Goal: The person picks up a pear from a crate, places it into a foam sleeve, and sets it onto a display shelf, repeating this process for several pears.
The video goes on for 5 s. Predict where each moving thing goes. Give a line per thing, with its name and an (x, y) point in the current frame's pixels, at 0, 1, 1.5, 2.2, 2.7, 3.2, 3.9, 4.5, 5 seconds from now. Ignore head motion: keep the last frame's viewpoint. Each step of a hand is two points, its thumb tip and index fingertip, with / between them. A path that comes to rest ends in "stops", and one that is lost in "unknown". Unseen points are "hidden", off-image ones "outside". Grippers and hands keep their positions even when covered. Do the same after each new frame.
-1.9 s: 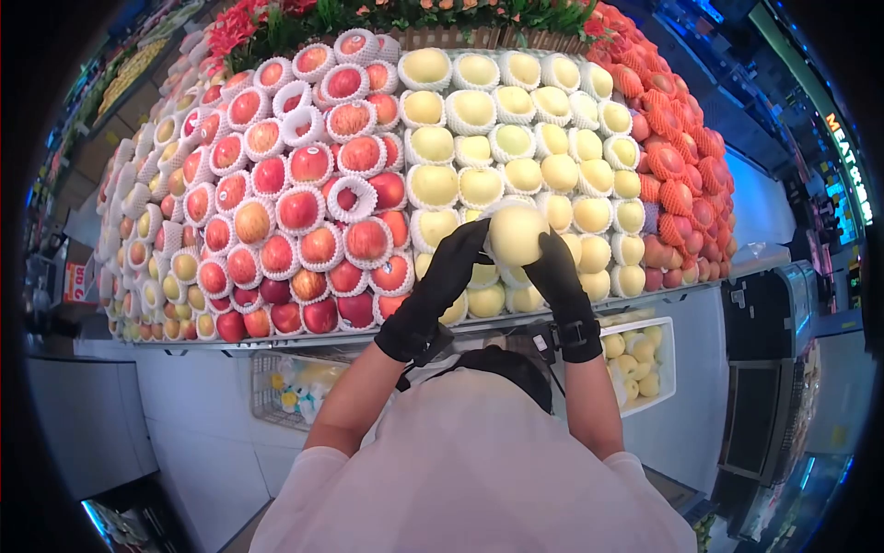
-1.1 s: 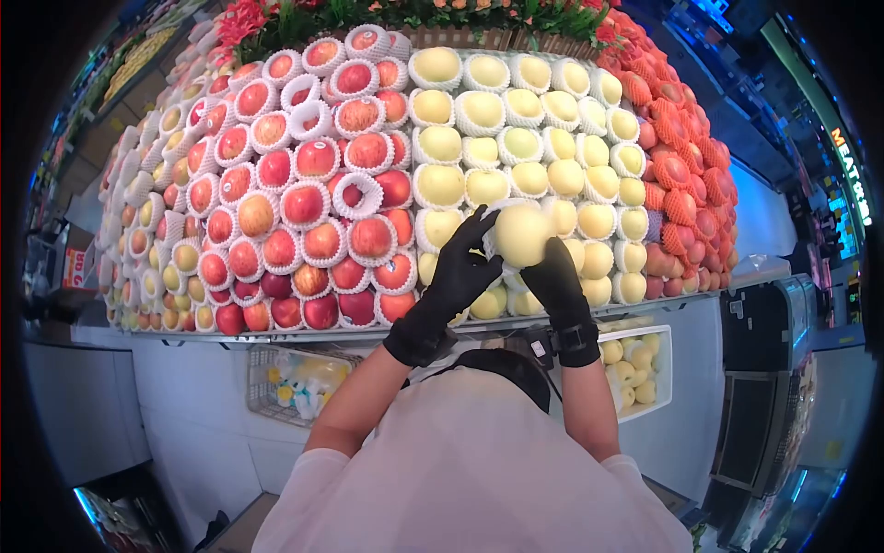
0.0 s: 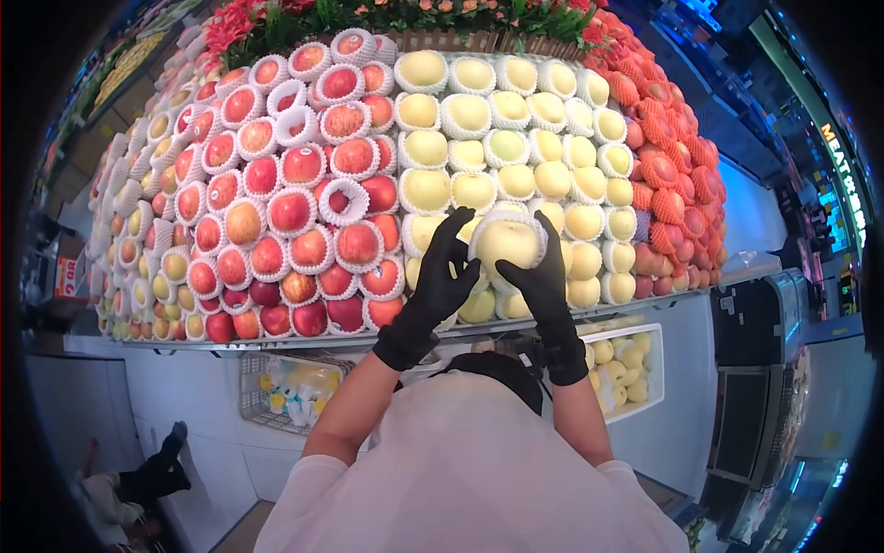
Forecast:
pale yellow pear: (508, 249) (505, 252) (487, 249) (482, 252) (489, 256) (522, 250) (478, 258) (510, 243) (531, 251)
white foam net sleeve: (506, 242) (499, 247) (487, 249) (482, 250) (488, 255) (523, 249) (475, 248) (515, 241) (531, 250)
left hand: (475, 262)/(474, 219) (490, 259)/(487, 237) (474, 250)/(488, 236) (491, 275)/(470, 226) (500, 274)/(483, 228) (509, 255)/(485, 211) (477, 262)/(474, 222) (498, 252)/(490, 214) (534, 292)/(512, 212)
right hand: (496, 268)/(538, 216) (489, 271)/(528, 220) (508, 256)/(516, 240) (524, 256)/(523, 242) (531, 261)/(530, 246) (529, 262)/(545, 228) (493, 284)/(507, 241) (528, 247)/(525, 226) (543, 249)/(540, 229)

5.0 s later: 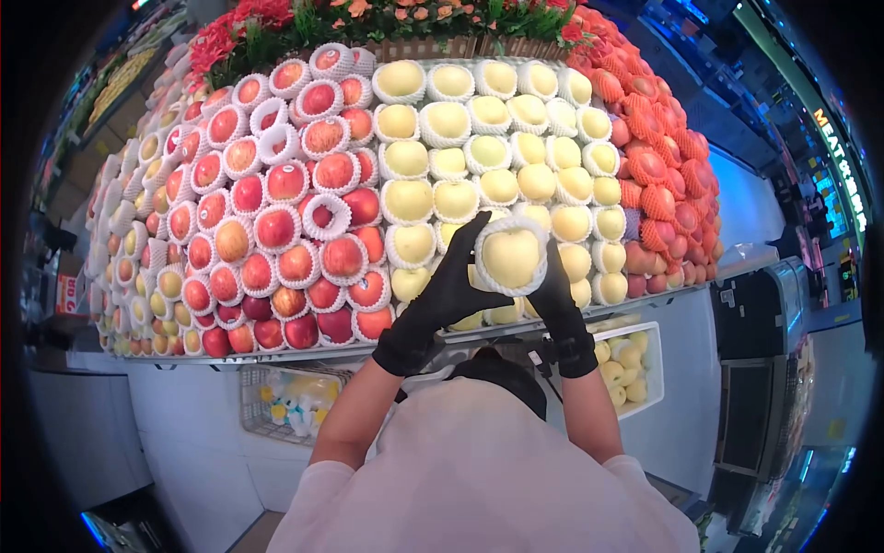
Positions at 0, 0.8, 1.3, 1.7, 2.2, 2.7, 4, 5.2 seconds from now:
pale yellow pear: (511, 257) (520, 249) (520, 262) (516, 277) (536, 278) (514, 227) (443, 44) (390, 50)
white foam net sleeve: (511, 256) (518, 247) (516, 257) (513, 273) (532, 275) (507, 223) (439, 45) (389, 51)
left hand: (514, 299)/(488, 219) (522, 280)/(507, 222) (517, 293)/(504, 236) (523, 314)/(509, 248) (537, 304)/(534, 251) (517, 257)/(493, 197) (417, 83)/(397, 58) (415, 84)/(401, 57)
right hand: (524, 254)/(521, 234) (513, 263)/(542, 219) (498, 285)/(537, 226) (497, 295)/(537, 248) (512, 293)/(558, 249) (495, 248)/(523, 194) (423, 39)/(433, 39) (381, 51)/(386, 46)

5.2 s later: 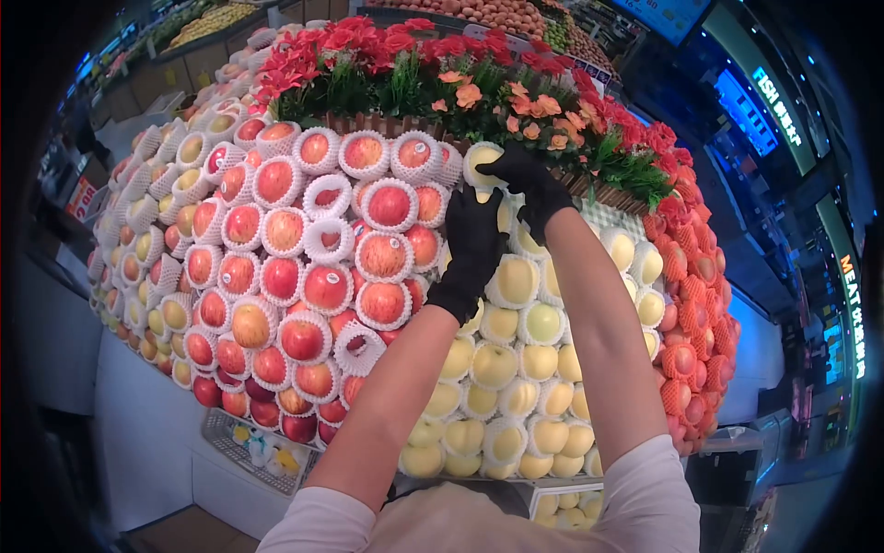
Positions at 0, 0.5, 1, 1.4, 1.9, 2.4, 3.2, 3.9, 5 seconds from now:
left hand: (500, 229)/(498, 192) (505, 234)/(499, 192) (505, 237)/(498, 187) (491, 248)/(469, 200) (482, 369)/(472, 333) (476, 422)/(457, 429) (541, 479)/(524, 485) (581, 517)/(566, 524) (570, 530)/(557, 534)
right hand: (476, 166)/(481, 157) (476, 166)/(477, 161) (523, 186)/(520, 179) (570, 267)/(567, 268) (585, 383)/(586, 391) (577, 470)/(568, 472) (569, 518)/(565, 515) (557, 540)/(564, 537) (593, 511)/(611, 505)

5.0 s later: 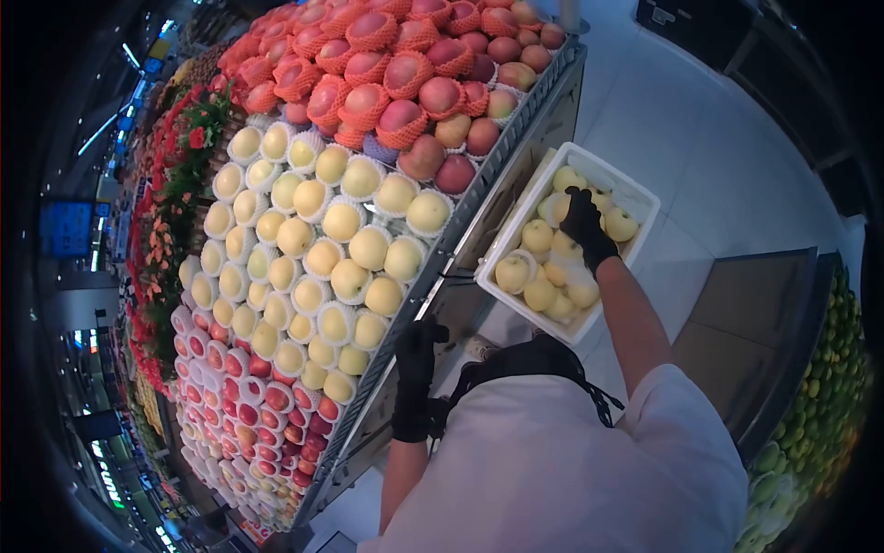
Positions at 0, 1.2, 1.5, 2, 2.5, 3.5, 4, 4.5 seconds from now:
pale yellow pear: (565, 209) (506, 262) (500, 269) (492, 278) (497, 261) (479, 272) (481, 281) (440, 317)
left hand: (431, 319)/(442, 329) (528, 287)/(495, 239) (523, 295)/(480, 248) (513, 303)/(475, 260) (501, 289)/(479, 258) (496, 296)/(472, 259) (507, 302)/(471, 259) (466, 338)/(425, 296)
right hand: (562, 218)/(567, 190) (510, 287)/(508, 234) (501, 294)/(499, 241) (502, 301)/(493, 250) (517, 258)/(514, 246) (507, 289)/(501, 250) (514, 301)/(504, 261) (598, 246)/(597, 247)

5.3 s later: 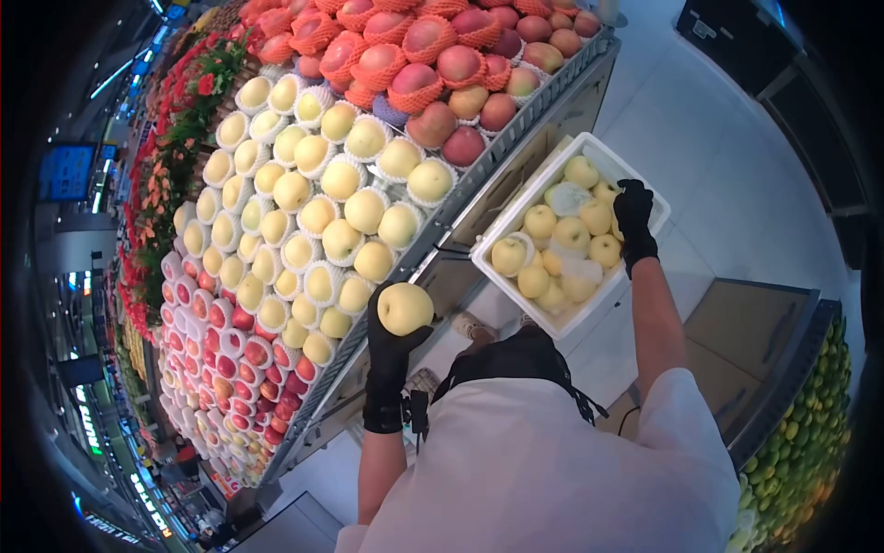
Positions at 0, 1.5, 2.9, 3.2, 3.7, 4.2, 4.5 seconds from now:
pale yellow pear: (405, 308) (322, 291) (246, 325) (250, 319) (254, 286) (246, 312) (243, 315)
white foam net sleeve: hidden (440, 210) (256, 312) (241, 303) (259, 307) (236, 310) (233, 316)
left hand: (430, 331)/(396, 288) (335, 313)/(325, 274) (247, 335)/(246, 310) (240, 323)/(245, 307) (264, 321)/(255, 308) (255, 332)/(228, 312) (249, 335)/(222, 317)
right hand: (624, 195)/(621, 182) (450, 220)/(446, 189) (262, 310)/(249, 302) (260, 339)/(248, 296) (260, 305)/(255, 277) (250, 330)/(235, 286) (245, 329)/(234, 289)

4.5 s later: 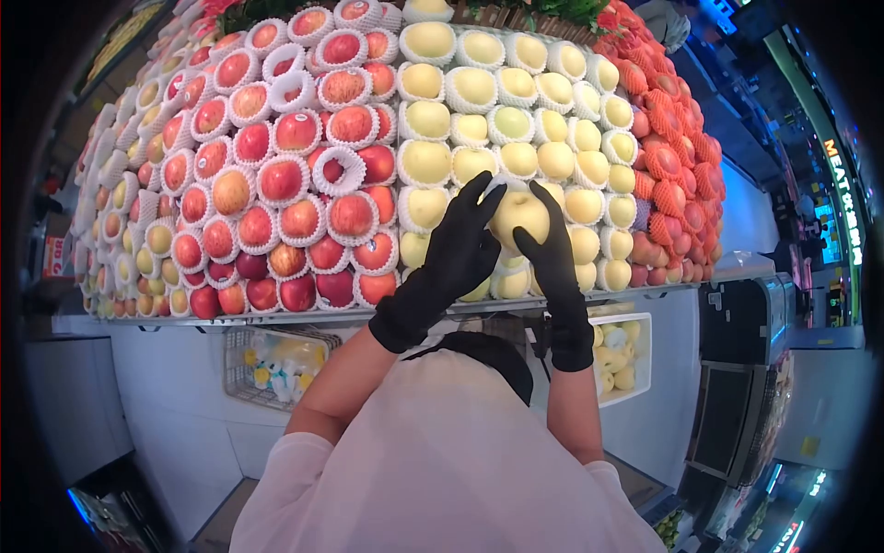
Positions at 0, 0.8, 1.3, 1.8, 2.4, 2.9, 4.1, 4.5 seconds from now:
pale yellow pear: (521, 220) (530, 237) (510, 234) (490, 231) (486, 218) (479, 221) (490, 203) (501, 207)
white foam net sleeve: (504, 200) (512, 218) (504, 223) (493, 224) (486, 216) (478, 216) (490, 199) (501, 206)
left hand: (484, 235)/(505, 189) (502, 254)/(495, 194) (509, 253)/(499, 211) (480, 227)/(495, 215) (482, 223)/(482, 197) (480, 231)/(471, 196) (489, 218)/(465, 179) (497, 220)/(481, 179)
right hand: (511, 234)/(539, 189) (513, 257)/(536, 222) (532, 229)/(528, 208) (525, 223)/(521, 209) (527, 223)/(514, 204) (502, 220)/(496, 198) (515, 207)/(512, 187) (512, 219)/(517, 196)

